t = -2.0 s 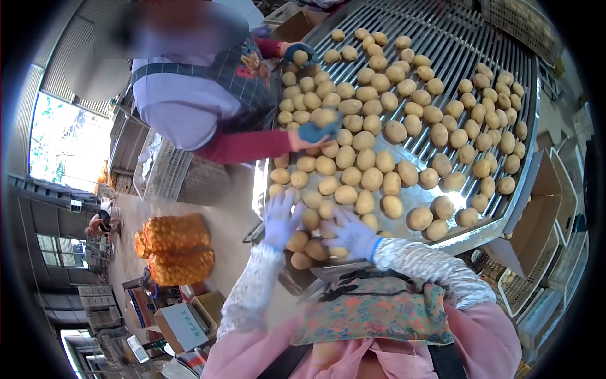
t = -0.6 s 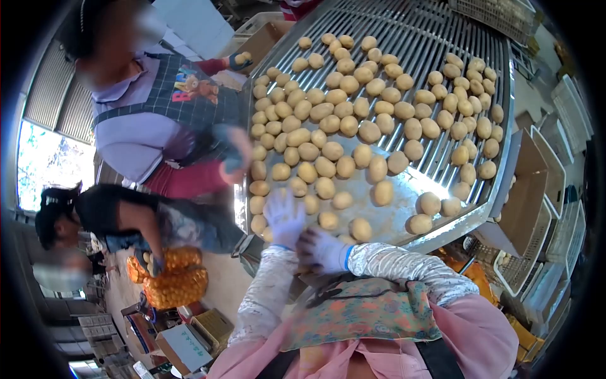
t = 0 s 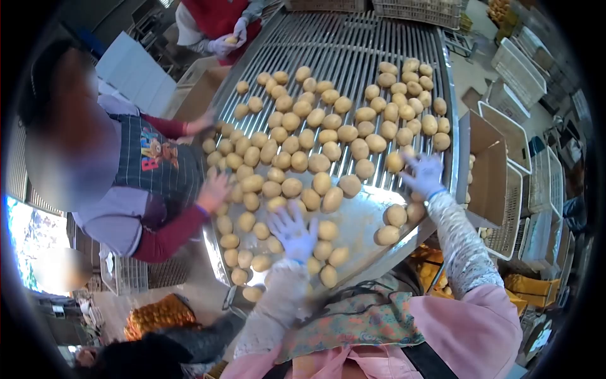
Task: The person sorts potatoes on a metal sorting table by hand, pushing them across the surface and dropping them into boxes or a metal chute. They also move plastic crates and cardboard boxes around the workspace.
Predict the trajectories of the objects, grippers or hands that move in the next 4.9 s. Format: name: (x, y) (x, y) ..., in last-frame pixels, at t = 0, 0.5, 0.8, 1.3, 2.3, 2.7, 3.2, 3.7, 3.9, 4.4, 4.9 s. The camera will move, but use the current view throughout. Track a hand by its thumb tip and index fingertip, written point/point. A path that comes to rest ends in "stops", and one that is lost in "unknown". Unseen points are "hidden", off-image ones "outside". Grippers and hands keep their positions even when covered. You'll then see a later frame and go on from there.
large oblong potato: (410, 66) (410, 66) (410, 66) (403, 91) (389, 116) (382, 117) (449, 243) hidden hidden hidden hidden
left hand: (317, 224)/(297, 206) (323, 253)/(316, 231) (344, 204)/(331, 187) (344, 196)/(330, 183) (329, 265)/(298, 245) (330, 263)/(302, 243) (312, 272)/(297, 245) (294, 297)/(280, 274) (292, 279)/(275, 262) (299, 279)/(278, 266) (297, 272)/(279, 260)
right hand: (401, 178)/(405, 158) (410, 141)/(406, 123) (416, 63)/(426, 61) (407, 100)/(411, 95) (414, 135)/(423, 127) (374, 115)/(386, 99) (458, 236)/(452, 220) (449, 255)/(457, 240) (397, 252)/(396, 231) (335, 271)/(324, 246) (335, 266)/(324, 243)

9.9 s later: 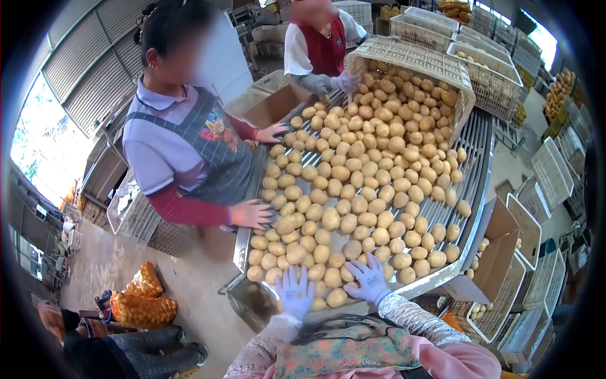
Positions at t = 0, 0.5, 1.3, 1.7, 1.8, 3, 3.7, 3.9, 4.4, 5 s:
left hand: (313, 284)/(304, 268) (312, 285)/(303, 270) (312, 286)/(303, 270) (312, 286)/(303, 271) (312, 285)/(303, 270) (292, 304)/(283, 284) (301, 282)/(299, 265) (324, 285)/(325, 268) (310, 298)/(312, 283) (298, 306)/(297, 287)
right hand: (346, 288)/(347, 265) (345, 288)/(346, 265) (410, 250)/(412, 235) (372, 281)/(375, 257) (363, 289)/(362, 267) (329, 309)/(319, 299) (315, 307)/(303, 299) (323, 315)/(313, 305) (353, 295)/(348, 280) (345, 300)/(339, 287)

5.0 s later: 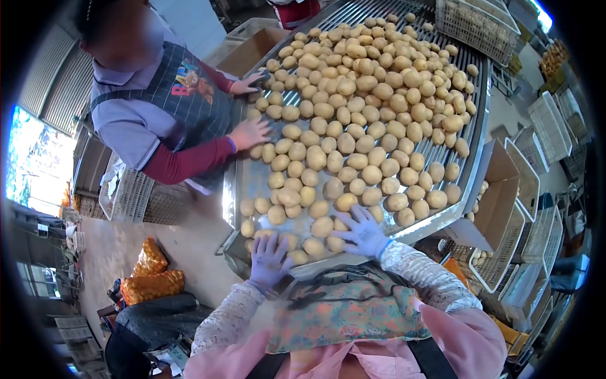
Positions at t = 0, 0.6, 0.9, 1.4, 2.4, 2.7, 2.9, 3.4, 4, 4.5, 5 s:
yellow potato: (372, 196) (358, 191) (380, 199) hidden hidden hidden hidden hidden hidden hidden hidden
yellow potato: hidden hidden hidden hidden (369, 178) (366, 181) (419, 182) hidden hidden hidden hidden
yellow potato: hidden hidden hidden hidden hidden hidden hidden (362, 232) (378, 229) (352, 216) hidden
left hand: (293, 258)/(289, 237) (315, 239)/(305, 219) (325, 255)/(323, 230) (343, 240)/(344, 216) (328, 239)/(316, 217) (323, 239)/(308, 216) (317, 240)/(305, 216) (304, 258)/(299, 238) (324, 255)/(322, 232) (330, 236)/(317, 212) (332, 205)/(320, 185)
right hand: (343, 248)/(334, 234) (350, 203)/(346, 190) (371, 211)/(375, 190) (479, 234)/(480, 227) (361, 215)/(365, 192) (363, 194)/(362, 168) (412, 190)/(422, 166) (362, 236)/(354, 215) (382, 237)/(380, 222) (351, 226)/(349, 209) (418, 227)/(423, 203)

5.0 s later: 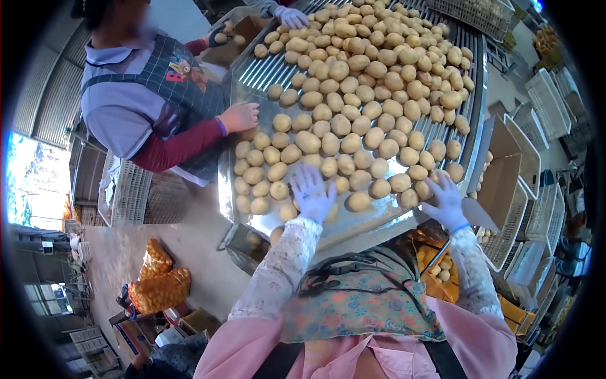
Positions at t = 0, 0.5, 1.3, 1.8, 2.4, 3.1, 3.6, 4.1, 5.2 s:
yellow potato: hidden (439, 179) (439, 152) hidden hidden hidden hidden hidden hidden
yellow potato: hidden hidden hidden (380, 164) (491, 166) hidden hidden hidden hidden
yellow potato: hidden hidden hidden hidden hidden (379, 213) (380, 200) (430, 199) hidden
left hand: (332, 191)/(318, 170) (304, 212)/(290, 194) (310, 235)/(300, 210) (327, 234)/(320, 211) (298, 197)/(276, 182) (296, 211)/(282, 196) (322, 185)/(310, 165) (384, 225)/(385, 203) (325, 212)/(304, 195)
right hand: (422, 208)/(426, 183) (339, 230)/(334, 211) (443, 153)/(439, 137) (383, 162)/(380, 143) (483, 165)/(495, 156) (329, 236)/(317, 215) (375, 205)/(374, 198) (443, 188)/(434, 181) (329, 190)/(327, 178)

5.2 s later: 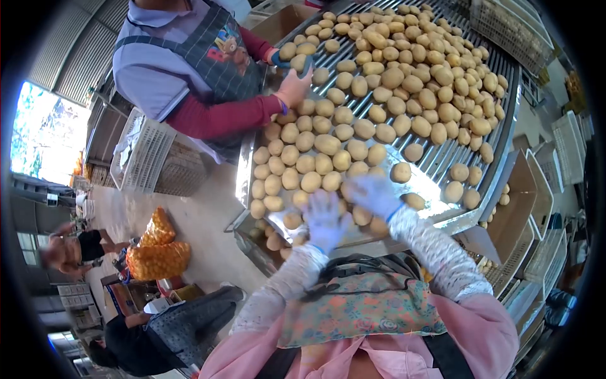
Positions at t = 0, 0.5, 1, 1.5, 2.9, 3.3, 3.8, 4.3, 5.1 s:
yellow potato: hidden (380, 225) (403, 221) (514, 200) hidden hidden hidden hidden hidden
yellow potato: hidden hidden hidden hidden hidden hidden (391, 134) (386, 159) hidden
left hand: (338, 214)/(322, 193) (313, 209)/(304, 189) (359, 182)/(355, 162) (296, 227)/(291, 205) (335, 151)/(316, 131) (323, 231)/(326, 207) (346, 236)/(347, 211) (343, 226)/(343, 201) (310, 216)/(302, 195)
right hand: (348, 194)/(348, 182) (343, 203)/(336, 183) (403, 215)/(407, 195) (507, 200)/(521, 194) (415, 189)/(424, 170) (399, 124)/(408, 107) (381, 139)/(386, 140) (383, 162)/(384, 151) (357, 228)/(358, 195)

